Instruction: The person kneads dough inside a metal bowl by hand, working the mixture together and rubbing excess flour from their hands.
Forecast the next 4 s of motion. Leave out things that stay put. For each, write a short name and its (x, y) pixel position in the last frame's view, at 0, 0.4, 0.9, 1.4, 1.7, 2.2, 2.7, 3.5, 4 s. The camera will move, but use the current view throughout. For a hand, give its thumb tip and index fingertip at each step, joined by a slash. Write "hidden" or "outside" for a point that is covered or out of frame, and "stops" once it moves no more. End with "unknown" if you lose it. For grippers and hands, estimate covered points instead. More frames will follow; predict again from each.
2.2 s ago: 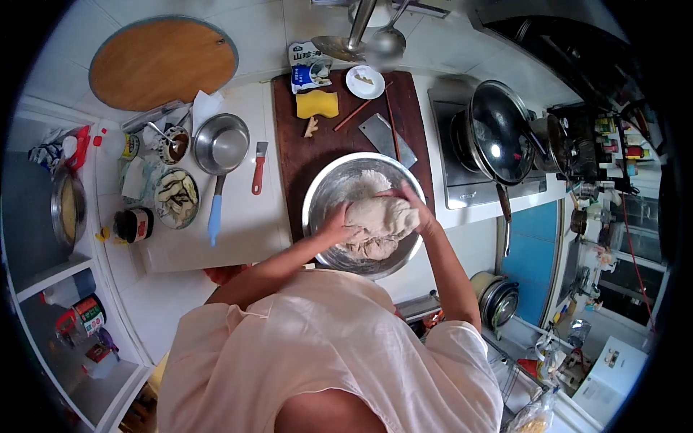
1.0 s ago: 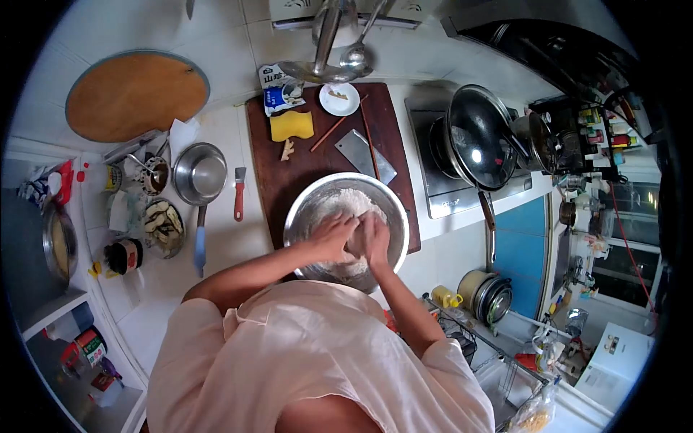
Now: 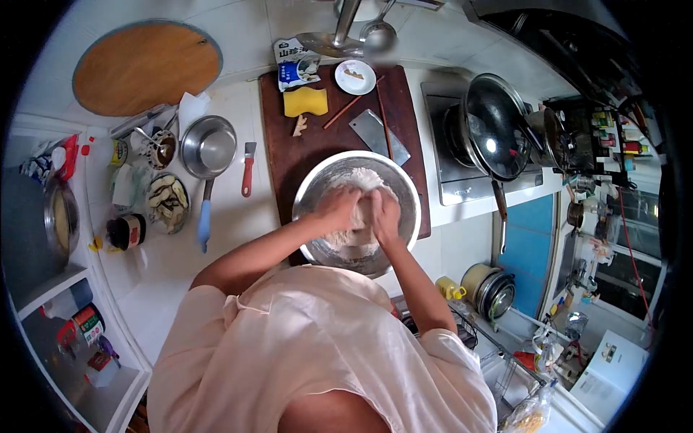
lump of dough: (355, 219) (353, 217) (356, 208) (351, 229) (354, 210) (359, 216) (359, 222) (361, 202) (348, 220)
left hand: (358, 224)/(356, 193) (353, 213)/(356, 201) (353, 199)/(352, 180) (346, 239)/(355, 214) (347, 209)/(351, 192) (355, 223)/(352, 195) (355, 244)/(351, 197) (364, 192)/(368, 169) (353, 230)/(358, 209)
right hand: (370, 192)/(370, 197) (365, 202)/(364, 198) (370, 173)/(370, 180) (363, 220)/(363, 214) (366, 192)/(366, 192) (377, 186)/(374, 189) (378, 210)/(367, 202) (385, 178)/(381, 177) (360, 216)/(362, 203)

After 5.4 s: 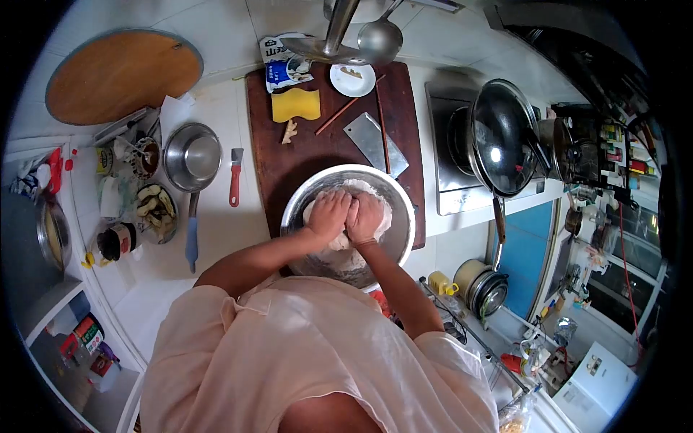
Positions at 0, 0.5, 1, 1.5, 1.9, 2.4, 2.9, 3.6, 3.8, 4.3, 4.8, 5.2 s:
left hand: (346, 213)/(346, 199) (342, 244)/(348, 224) (339, 232)/(338, 207) (357, 224)/(349, 197) (365, 227)/(376, 225) (337, 219)/(363, 219) (355, 262)/(362, 260) (368, 253)/(378, 241) (371, 248)/(380, 244) (372, 243)/(382, 251) (369, 225)/(375, 208) (374, 251)/(378, 246)
right hand: (354, 199)/(354, 198) (356, 221)/(360, 223) (353, 211)/(352, 206) (398, 185)/(371, 182) (360, 251)/(343, 220) (359, 221)/(354, 192) (412, 241)/(388, 204) (418, 233)/(395, 197) (406, 236)/(387, 206) (367, 259)/(353, 246) (430, 235)/(407, 199) (426, 232)/(402, 198)

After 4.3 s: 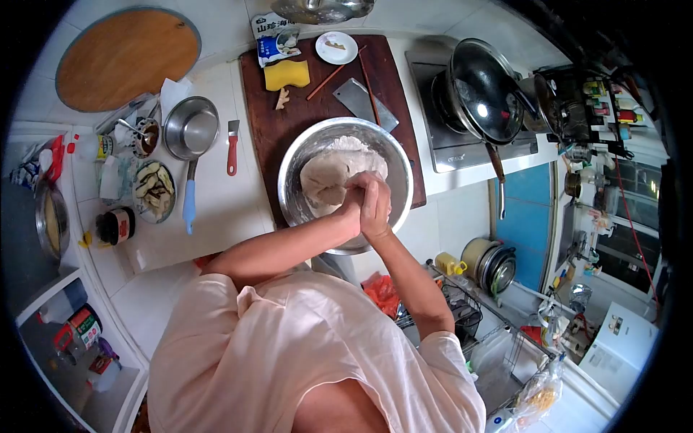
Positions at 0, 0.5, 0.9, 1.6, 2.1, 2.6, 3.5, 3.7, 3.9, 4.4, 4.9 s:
left hand: (371, 186)/(382, 192) (365, 165)/(370, 155) (373, 192)/(377, 191) (380, 202)/(381, 201) (376, 197)/(379, 177) (364, 164)/(373, 166) (343, 189)/(363, 161) (364, 234)/(373, 183) (357, 225)/(365, 175) (364, 259)/(385, 217) (313, 172)/(347, 154)
right hand: (366, 184)/(351, 180) (426, 162)/(399, 131) (423, 161)/(394, 134) (428, 174)/(404, 143) (418, 174)/(388, 144) (388, 179)/(370, 152) (366, 182)/(354, 179) (379, 176)/(363, 182) (371, 179)/(357, 182) (376, 184)/(356, 188) (360, 185)/(350, 181)

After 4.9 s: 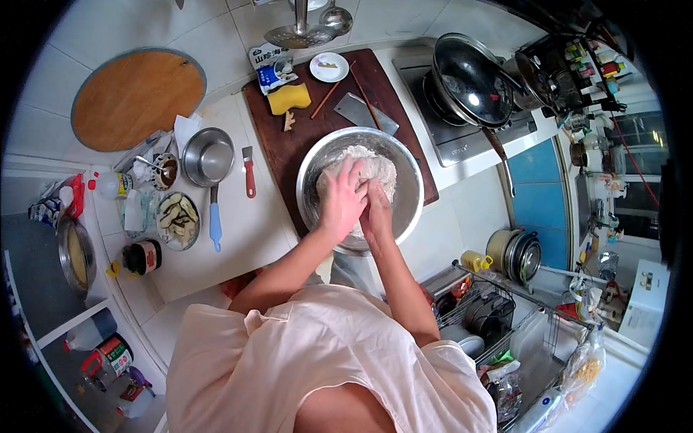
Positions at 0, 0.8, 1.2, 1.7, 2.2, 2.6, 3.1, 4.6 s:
left hand: (326, 174)/(354, 156) (313, 171)/(350, 163) (306, 171)/(345, 164) (318, 172)/(354, 161) (382, 244)/(390, 195) (388, 255)/(403, 210) (310, 154)/(341, 140) (376, 207)/(385, 187)
right hand: (372, 183)/(362, 182) (368, 186)/(364, 184) (372, 182)/(360, 182) (386, 175)/(366, 178) (383, 176)/(364, 179) (381, 184)/(366, 181) (354, 187)/(349, 176) (388, 161)/(377, 178)

